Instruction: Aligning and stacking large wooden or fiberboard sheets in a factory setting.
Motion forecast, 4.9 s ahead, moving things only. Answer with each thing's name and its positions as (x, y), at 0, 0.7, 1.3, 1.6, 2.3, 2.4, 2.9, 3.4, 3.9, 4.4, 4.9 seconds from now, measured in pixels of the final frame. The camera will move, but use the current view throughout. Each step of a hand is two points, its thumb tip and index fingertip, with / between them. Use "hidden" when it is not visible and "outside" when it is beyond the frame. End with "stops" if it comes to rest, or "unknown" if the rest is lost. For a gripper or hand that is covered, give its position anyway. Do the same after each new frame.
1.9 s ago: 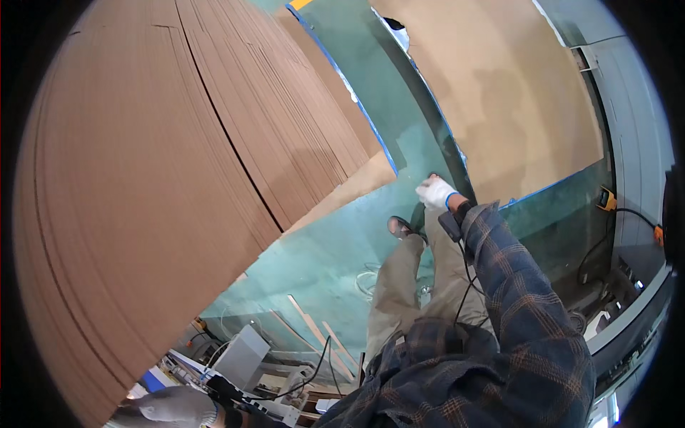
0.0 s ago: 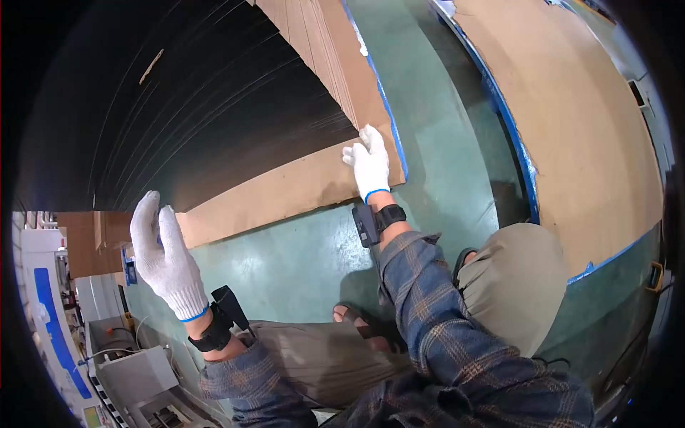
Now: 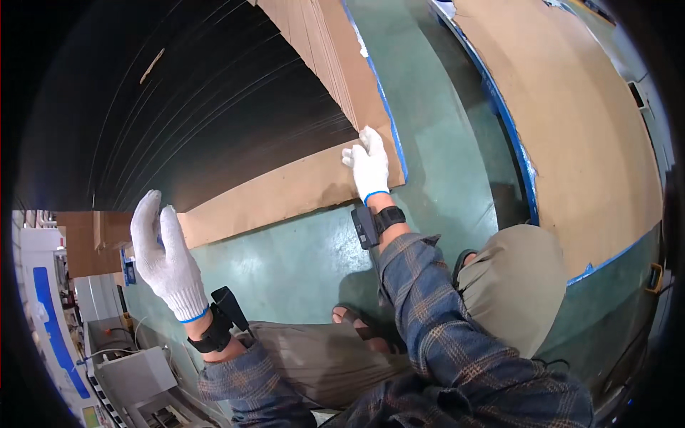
left hand: (164, 212)/(156, 196) (292, 243)/(286, 224) (284, 245)/(278, 227) (298, 241)/(293, 224) (309, 235)/(304, 220) (312, 236)/(307, 220) (323, 228)/(318, 212) (304, 237)/(297, 222) (302, 242)/(295, 224) (300, 245)/(292, 228) (293, 251)/(285, 233)
right hand: (356, 147)/(364, 128) (359, 145)/(366, 128) (366, 145)/(379, 126) (363, 147)/(372, 127) (365, 145)/(378, 125) (366, 145)/(380, 125) (361, 146)/(370, 129) (363, 135)/(363, 126) (370, 125)/(369, 129) (367, 123)/(375, 114) (369, 122)/(366, 116)

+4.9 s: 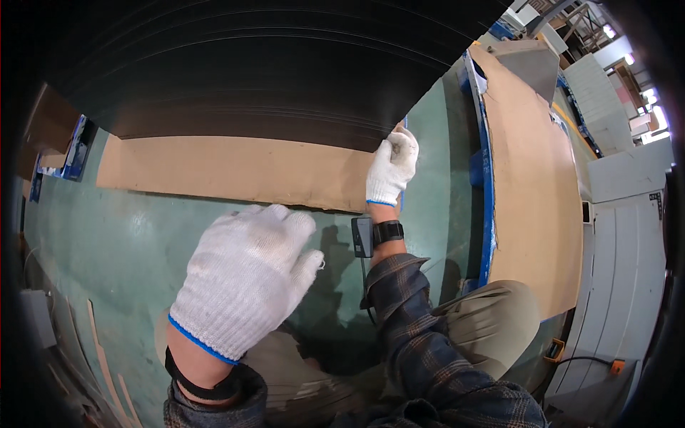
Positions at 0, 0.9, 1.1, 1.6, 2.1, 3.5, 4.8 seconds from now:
left hand: (307, 258)/(303, 231) (313, 254)/(309, 230) (312, 255)/(306, 231) (317, 252)/(313, 232) (315, 251)/(311, 229) (325, 245)/(317, 225) (347, 223)/(336, 211)
right hand: (386, 142)/(389, 136) (392, 129)/(397, 127) (388, 129)/(392, 123) (396, 128)/(396, 124) (396, 121)/(393, 124) (404, 108)/(402, 110) (426, 95)/(424, 97)

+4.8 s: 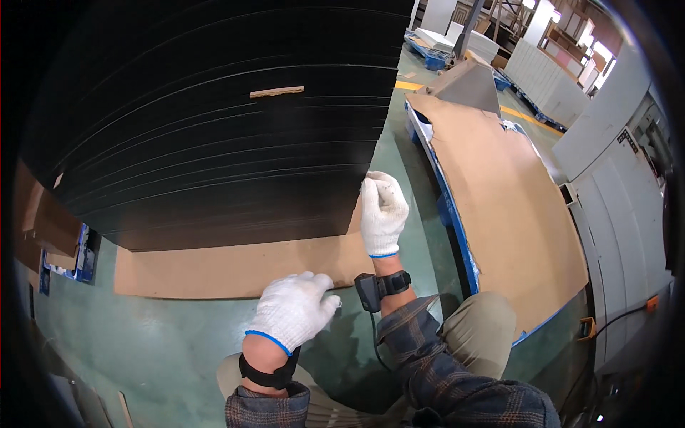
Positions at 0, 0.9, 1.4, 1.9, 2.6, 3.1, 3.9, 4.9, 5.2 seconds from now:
left hand: (333, 299)/(324, 291) (327, 304)/(318, 294) (326, 303)/(315, 294) (319, 308)/(308, 297) (319, 310)/(308, 296) (320, 306)/(308, 296) (327, 299)/(317, 290) (327, 284)/(318, 279) (327, 284)/(318, 280)
right hand: (367, 182)/(367, 183) (367, 176)/(371, 168) (368, 163)/(369, 170) (366, 163)/(383, 149) (368, 161)/(375, 149) (368, 160)/(374, 150) (371, 145)/(372, 149) (382, 122)/(384, 128) (379, 119)/(385, 120)

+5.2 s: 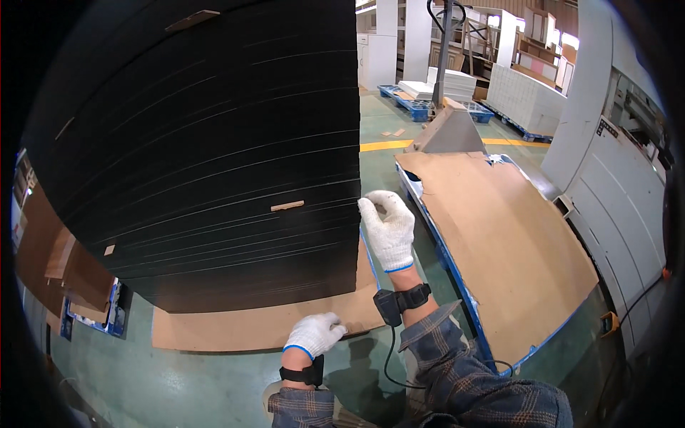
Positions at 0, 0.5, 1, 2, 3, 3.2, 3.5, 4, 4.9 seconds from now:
right hand: (362, 202)/(367, 201) (366, 198)/(367, 187) (360, 181)/(364, 189) (363, 156)/(369, 166) (366, 130)/(372, 144) (364, 127)/(374, 141) (367, 120)/(370, 109) (365, 104)/(369, 109) (364, 88)/(367, 75)

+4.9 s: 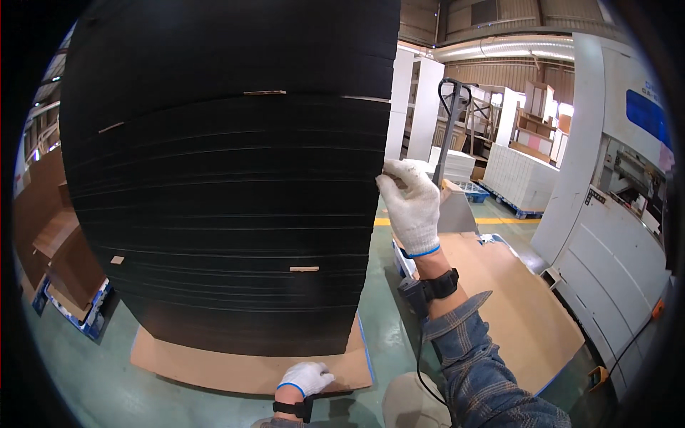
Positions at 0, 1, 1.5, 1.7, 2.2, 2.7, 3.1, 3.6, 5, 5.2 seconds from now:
left hand: (330, 376)/(324, 376) (334, 374)/(327, 373) (332, 374)/(325, 372) (334, 373)/(327, 372) (334, 375)/(325, 373) (329, 377)/(322, 376) (334, 375)/(326, 375) (336, 375)/(328, 374) outside/(227, 419) outside
right hand: (381, 178)/(384, 166) (388, 145)/(391, 138) (393, 128)/(388, 145) (391, 117)/(388, 136) (391, 119)/(398, 106) (387, 121)/(390, 102) (397, 114)/(390, 103) (393, 82)/(392, 107) (376, 111)/(384, 86) (370, 102)/(376, 94)

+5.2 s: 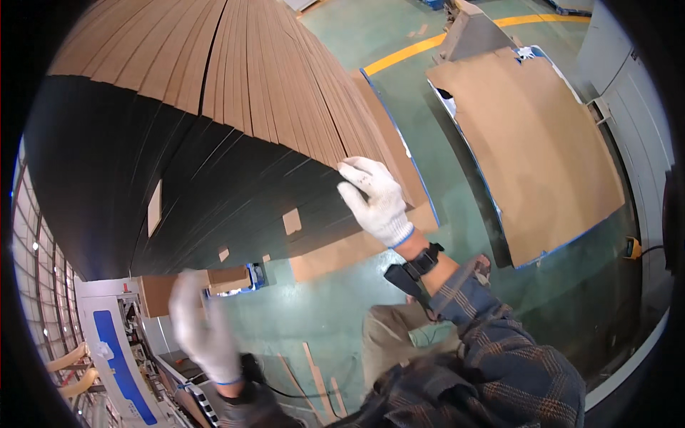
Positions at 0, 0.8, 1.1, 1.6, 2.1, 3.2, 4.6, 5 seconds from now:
right hand: (347, 185)/(346, 168) (344, 165)/(349, 152) (345, 173)/(336, 162) (332, 181)/(332, 171) (325, 168)/(337, 170) (309, 157)/(322, 162) (288, 140)/(287, 120) (288, 147)/(266, 123)

